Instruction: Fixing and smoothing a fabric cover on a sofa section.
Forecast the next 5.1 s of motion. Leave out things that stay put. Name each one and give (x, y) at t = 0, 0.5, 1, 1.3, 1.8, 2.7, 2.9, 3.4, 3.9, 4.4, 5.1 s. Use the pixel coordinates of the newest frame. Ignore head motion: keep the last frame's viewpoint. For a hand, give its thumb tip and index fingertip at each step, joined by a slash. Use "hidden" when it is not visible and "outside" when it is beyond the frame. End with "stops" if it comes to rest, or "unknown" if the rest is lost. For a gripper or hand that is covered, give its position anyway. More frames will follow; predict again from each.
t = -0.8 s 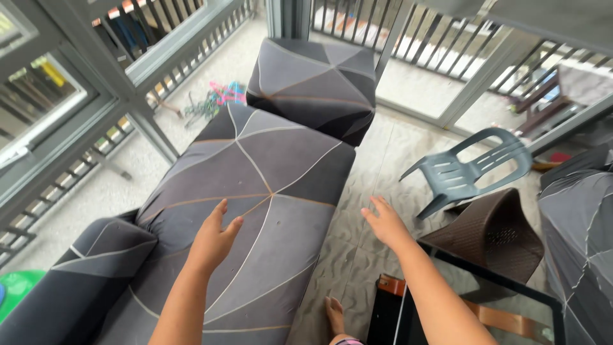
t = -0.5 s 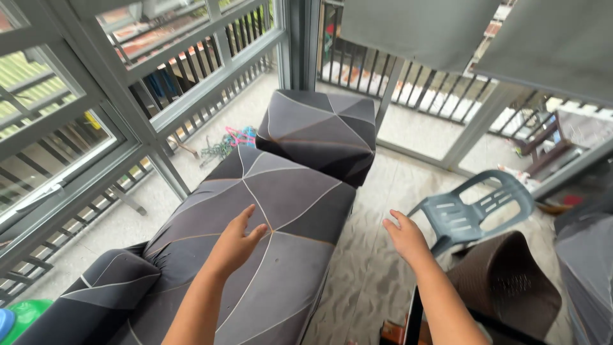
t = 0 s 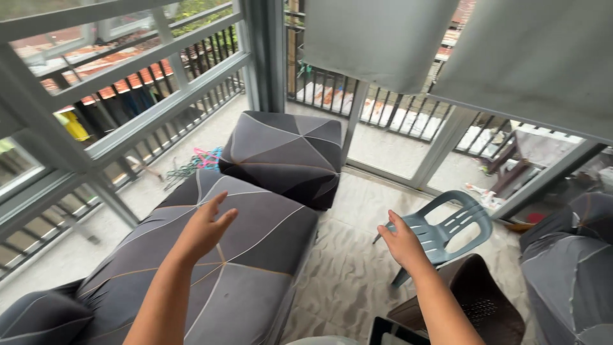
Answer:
gray ottoman with geometric fabric cover: (283, 153) (283, 153) (283, 153) (283, 153) (283, 153) (283, 153) (283, 153) (283, 153) (306, 146) (318, 142) (321, 139)
left hand: (238, 212)/(227, 192) (319, 142)/(308, 125) (349, 70)/(336, 59) (379, 48)/(363, 40) (391, 27)/(373, 24) (354, 64)/(337, 63) (348, 70)/(331, 69) (344, 102)/(326, 105) (349, 106)/(327, 110) (352, 109)/(331, 111) (346, 109)/(327, 116)
right hand: (380, 228)/(391, 211) (402, 176)/(413, 163) (427, 92)/(440, 83) (440, 61)/(449, 57) (432, 25)/(434, 23) (370, 67)/(368, 65) (365, 74)/(364, 72) (361, 98)/(362, 93) (350, 78)/(354, 78) (366, 88)/(372, 87) (368, 84)/(374, 78)

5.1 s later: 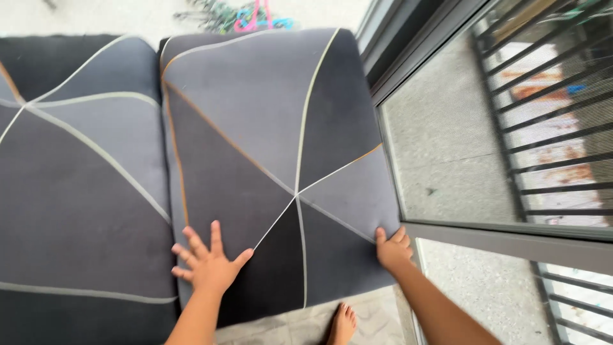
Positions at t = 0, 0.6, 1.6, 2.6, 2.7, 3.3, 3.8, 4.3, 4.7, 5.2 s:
gray ottoman with geometric fabric cover: (280, 172) (270, 164) (240, 167) stops
left hand: (251, 252)/(214, 222) (286, 175)/(242, 145) (282, 172)/(239, 142) (281, 167)/(246, 146) (289, 146)/(266, 133) (359, 58)/(354, 43) (364, 60)/(361, 49) (364, 63)/(361, 52) (365, 64)/(362, 53) (366, 59)/(364, 51)
right hand: (377, 231)/(402, 227) (329, 205)/(338, 168) (345, 164)/(348, 160) (339, 142)/(358, 118) (339, 142)/(355, 116) (362, 108)/(368, 103) (350, 96)/(348, 93) (348, 124)/(353, 118) (356, 129)/(359, 129) (357, 131)/(362, 127)

